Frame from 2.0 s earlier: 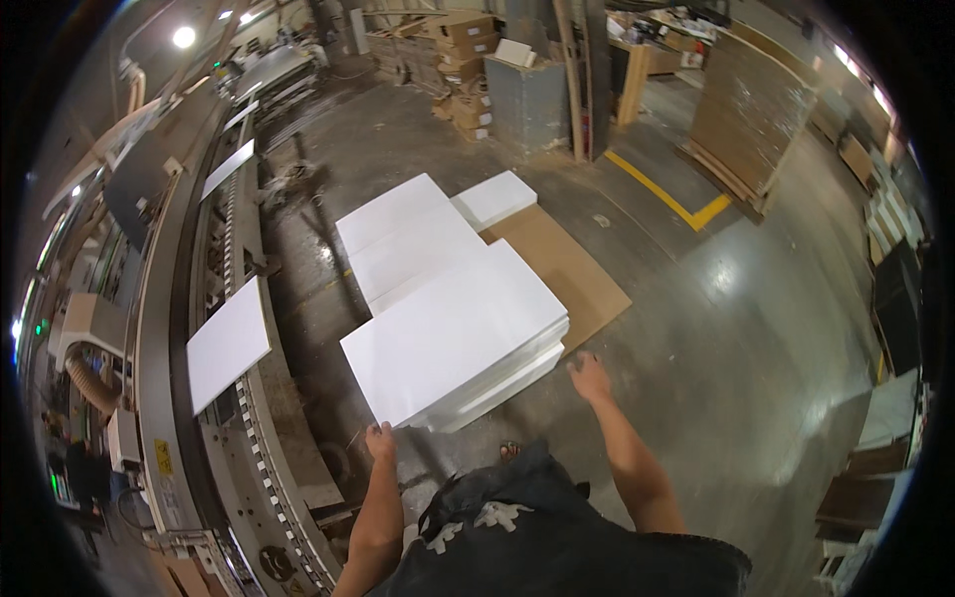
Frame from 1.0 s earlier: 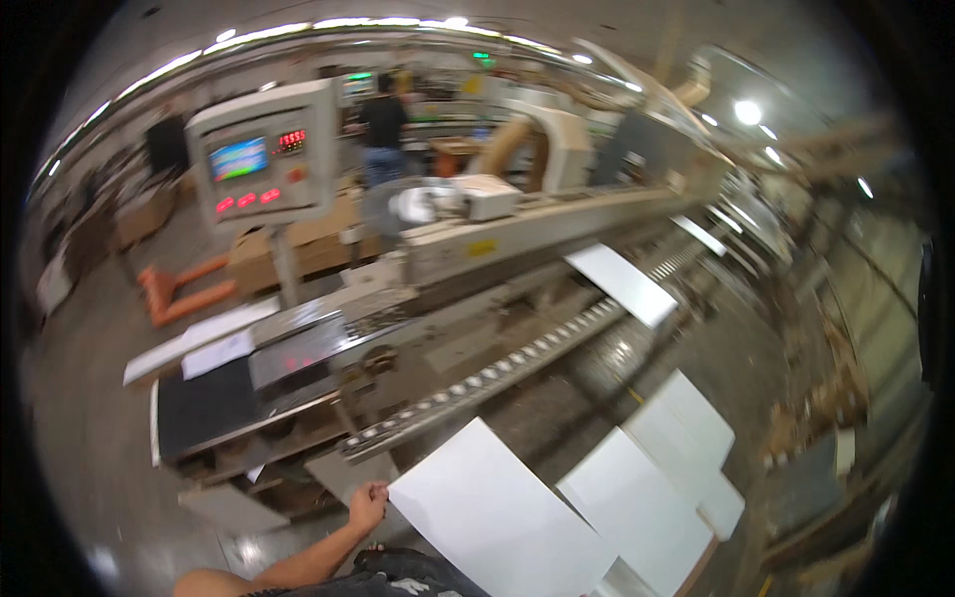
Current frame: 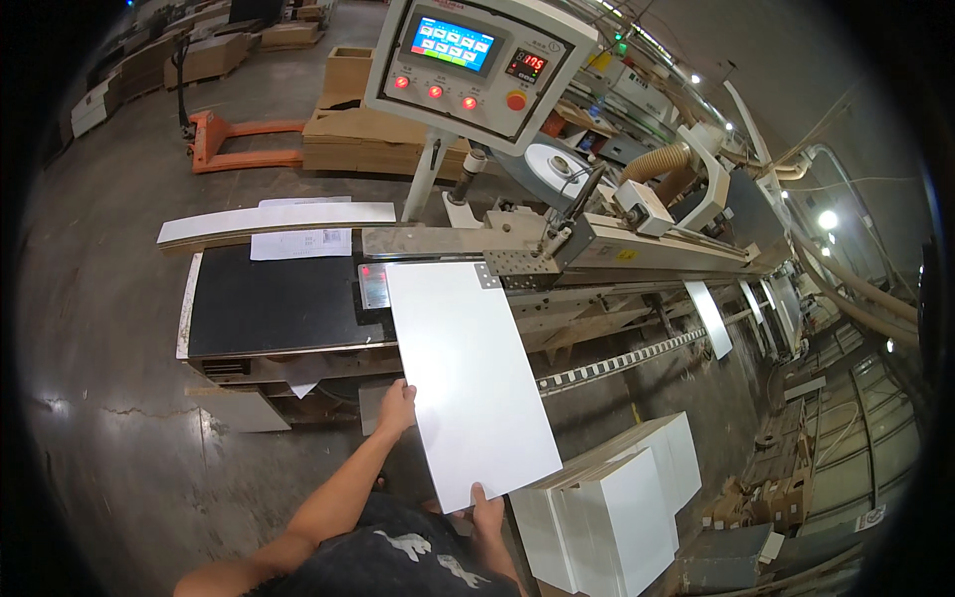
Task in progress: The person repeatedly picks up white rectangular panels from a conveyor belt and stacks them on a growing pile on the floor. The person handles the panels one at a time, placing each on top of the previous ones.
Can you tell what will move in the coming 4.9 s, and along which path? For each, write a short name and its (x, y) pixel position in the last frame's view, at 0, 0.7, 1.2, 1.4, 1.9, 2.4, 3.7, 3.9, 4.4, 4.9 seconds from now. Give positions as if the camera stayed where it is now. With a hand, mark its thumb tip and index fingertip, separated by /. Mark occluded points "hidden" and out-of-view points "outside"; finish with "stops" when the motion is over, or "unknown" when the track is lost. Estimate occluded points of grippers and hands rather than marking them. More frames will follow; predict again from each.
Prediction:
white rectangular panel: (472, 381) (493, 381) (537, 372) (552, 368) (703, 325) stops
white rectangular panel: (640, 519) (640, 519) (640, 519) (640, 519) (640, 519) (644, 530) (581, 493) (558, 465) (484, 400) (476, 364)
left hand: (413, 386)/(410, 386) (450, 376)/(447, 379) (492, 359)/(488, 364) (512, 354)/(504, 360) (570, 347)/(562, 355) (608, 469)/(600, 461) (499, 445)/(493, 437) (465, 408)/(459, 398) (406, 353)/(395, 346) (419, 326)/(397, 321)
right hand: (477, 484)/(478, 479) (511, 469)/(524, 466) (550, 439)/(550, 455) (572, 431)/(572, 443) (490, 554)/(487, 559) (453, 585)/(435, 582) (585, 563)/(571, 565) (572, 541)/(556, 538) (526, 497)/(523, 497) (489, 479)/(485, 482)

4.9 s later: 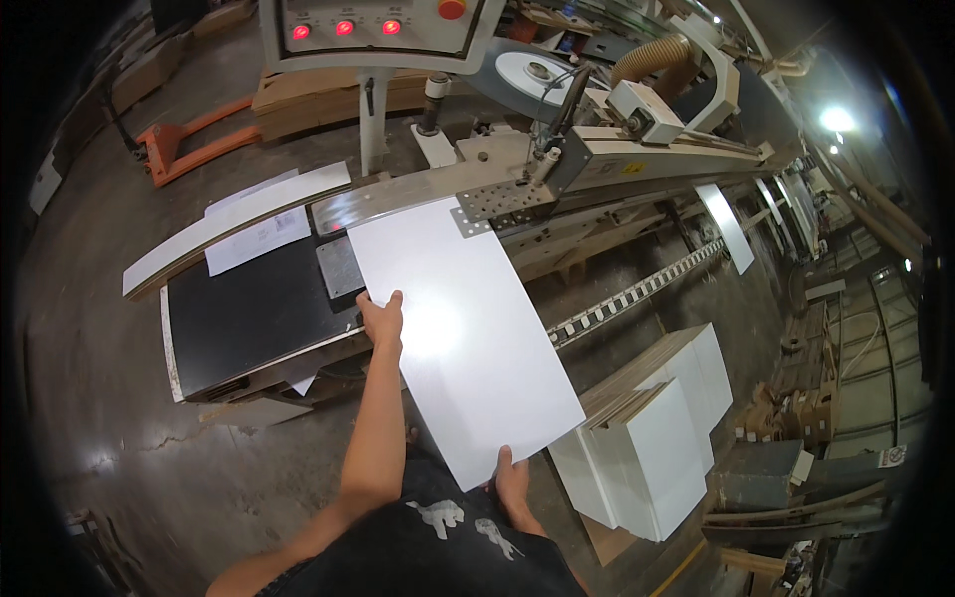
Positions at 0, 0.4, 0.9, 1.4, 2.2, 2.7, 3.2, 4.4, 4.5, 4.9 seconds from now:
white rectangular panel: (463, 340) (516, 315) (606, 302) (638, 288) (749, 217) stops
white rectangular panel: (667, 455) (667, 455) (667, 455) (667, 455) (672, 465) (671, 469) (670, 483) (454, 370) (450, 359) (500, 314)
left hand: (399, 293)/(374, 293) (436, 277)/(410, 275) (491, 248)/(465, 242) (544, 226)/(516, 223) (614, 435)/(614, 422) (588, 434)/(581, 419) (527, 433)/(523, 427) (405, 367)/(395, 349) (404, 360)/(394, 342) (434, 336)/(427, 319)
right hand: (507, 446)/(503, 447) (542, 424)/(547, 429) (586, 380)/(578, 400) (579, 439)/(577, 449) (529, 534)/(523, 535) (618, 544)/(614, 546) (644, 492)/(653, 496) (499, 464)/(495, 459) (498, 458)/(494, 454) (522, 439)/(524, 430)

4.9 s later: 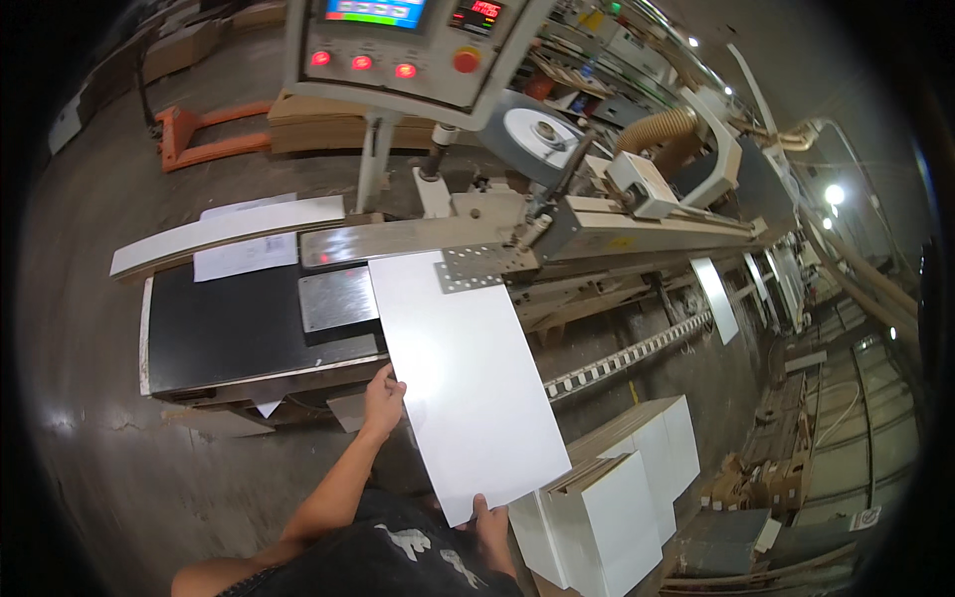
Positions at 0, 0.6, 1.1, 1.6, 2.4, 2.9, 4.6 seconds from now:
white rectangular panel: (467, 381) (567, 386) (736, 305) stops
white rectangular panel: (622, 525) (622, 525) (612, 525) (615, 525) (543, 459) (443, 432) (545, 386)
left hand: (404, 385)/(400, 368) (459, 344)/(456, 332) (607, 396)/(615, 385) (554, 447)/(550, 446) (447, 396)/(443, 390) (346, 399)/(347, 399) (440, 369)/(442, 363)
right hand: (478, 497)/(481, 489) (533, 452)/(529, 463) (602, 576)/(607, 593) (579, 592)/outside (555, 538)/(545, 532) (509, 515)/(504, 508) (515, 461)/(524, 476)

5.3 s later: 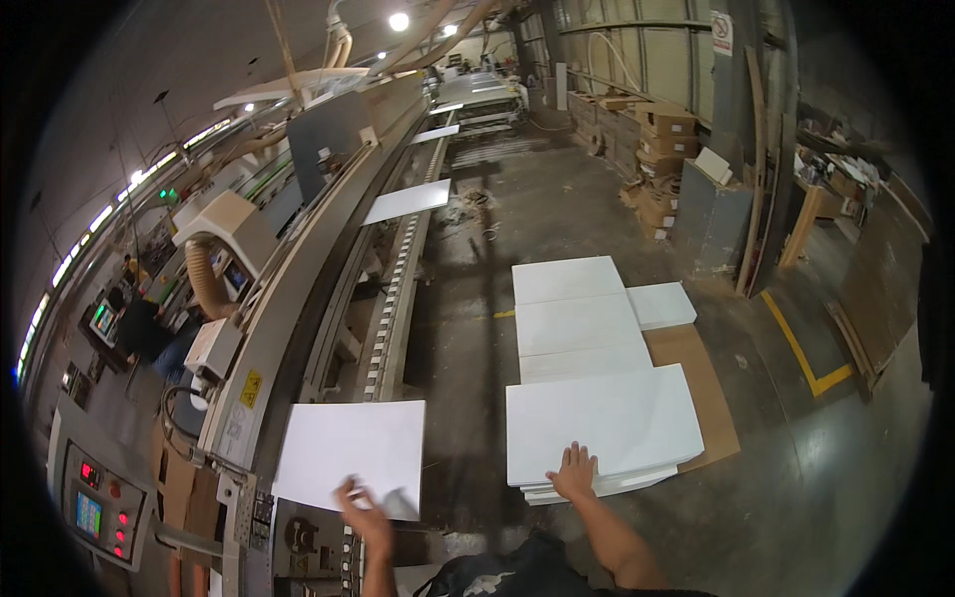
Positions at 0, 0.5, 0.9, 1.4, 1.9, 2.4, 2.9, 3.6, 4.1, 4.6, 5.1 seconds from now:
white rectangular panel: (603, 424) (603, 426) (599, 433) (493, 491) (368, 592) (326, 596) (325, 571) (342, 496) (393, 208) stops
white rectangular panel: hidden hidden hidden (597, 423) (597, 423) (597, 423) (597, 423) (597, 423) (597, 423) (593, 431) (578, 445)
left hand: (364, 489)/(351, 477) (512, 483)/(515, 486) (512, 496)/(509, 493) (394, 553)/(393, 547) outside outside outside (322, 540)/(325, 544) (490, 462)/(476, 450) (532, 489)/(520, 490) (514, 518)/(503, 517)
right hand: (545, 470)/(570, 447) (543, 505)/(564, 475) (575, 492)/(593, 468) (611, 485)/(621, 495) (516, 565)/(519, 568) outside outside (405, 531)/(438, 529) (563, 520)/(574, 519) (634, 574)/(634, 578) (655, 508)/(663, 510)

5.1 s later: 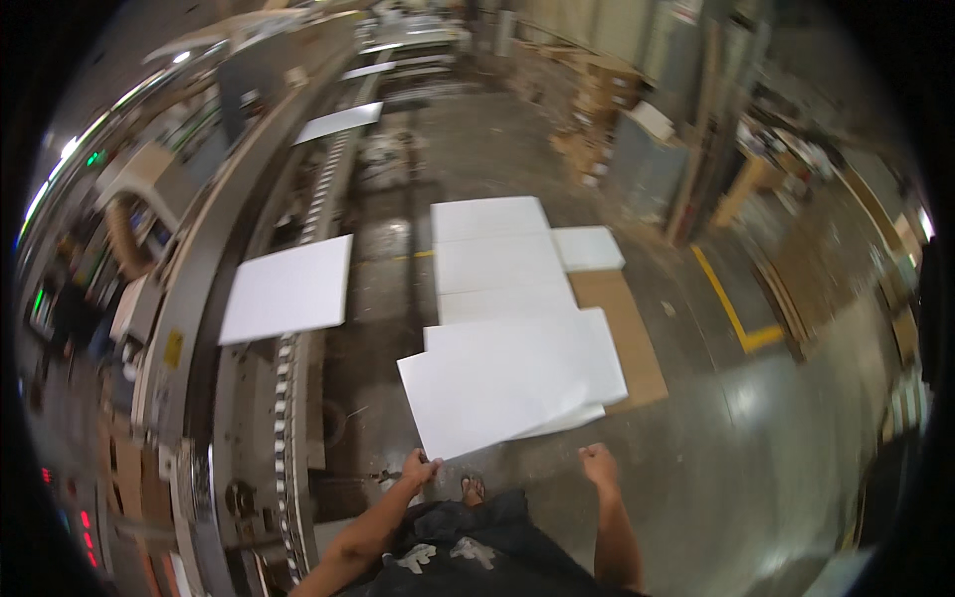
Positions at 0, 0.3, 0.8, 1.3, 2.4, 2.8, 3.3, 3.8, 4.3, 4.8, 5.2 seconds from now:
white rectangular panel: (500, 384) (440, 423) (333, 519) (296, 562) (278, 480) (271, 438) (325, 134) stops
white rectangular panel: (597, 355) (597, 355) (597, 355) (597, 355) (597, 355) (597, 355) (520, 363) (513, 365) (501, 391) (369, 468) (308, 540)
left hand: (442, 460)/(431, 459) (365, 503)/(359, 500) (282, 593)/(279, 589) outside/(293, 596) (270, 531)/(270, 527) (252, 488)/(250, 486) (427, 405)/(407, 392) (446, 436)/(439, 434) (419, 466)/(409, 465) (284, 531)/(284, 527) (286, 589)/(292, 588)
right hand: (584, 451)/(593, 452) (568, 412)/(583, 414) (461, 468)/(463, 475) (399, 578)/(397, 558) (355, 510)/(388, 501) (335, 464)/(356, 456) (563, 482)/(569, 492) (555, 543)/(557, 548) (593, 442)/(602, 444) (500, 445)/(494, 457) (434, 519)/(438, 511)

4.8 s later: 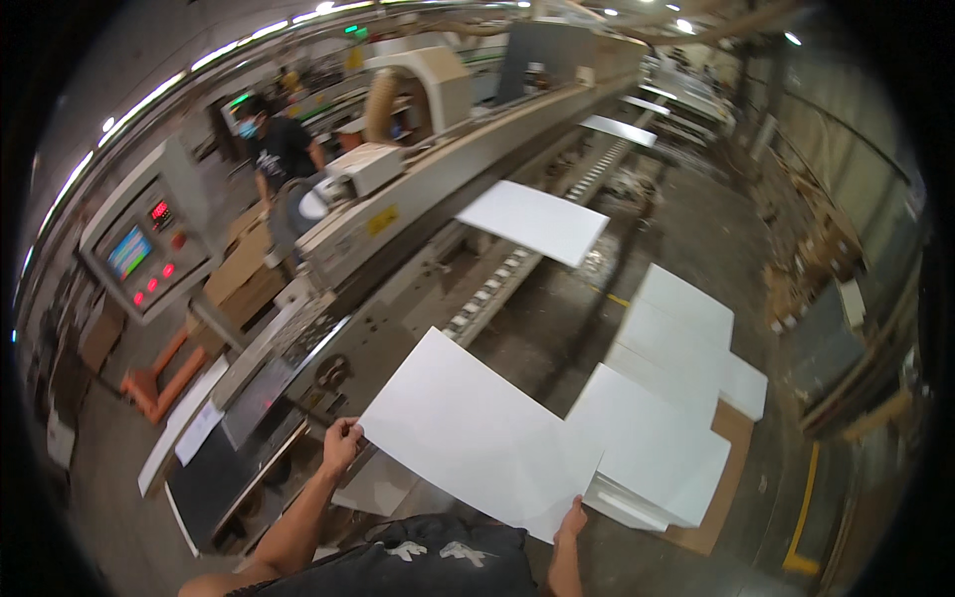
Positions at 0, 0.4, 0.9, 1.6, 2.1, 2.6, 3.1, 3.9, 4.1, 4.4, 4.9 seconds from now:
white rectangular panel: (480, 436) (375, 449) (330, 438) (360, 404) (413, 367) (525, 216) stops
white rectangular panel: (652, 443) (652, 443) (652, 443) (652, 443) (652, 443) (652, 443) (647, 447) (627, 454) (590, 449) (494, 434) (391, 452)
left hand: (359, 427)/(360, 423) (304, 465)/(309, 468) (304, 467)/(310, 467) (325, 433)/(327, 438) (351, 389)/(355, 395) (546, 400)/(545, 383) (568, 437)/(558, 423) (531, 471)/(523, 467) (483, 462)/(481, 455) (379, 433)/(376, 417) (283, 460)/(288, 461)
right hand: (581, 495)/(566, 502) (493, 513)/(498, 509) (393, 524)/(400, 524) (427, 481)/(442, 490) (449, 430)/(479, 443) (569, 495)/(577, 502) outside (621, 571)/(620, 580) (649, 528)/(664, 534) (599, 495)/(586, 506) (524, 490)/(525, 497)

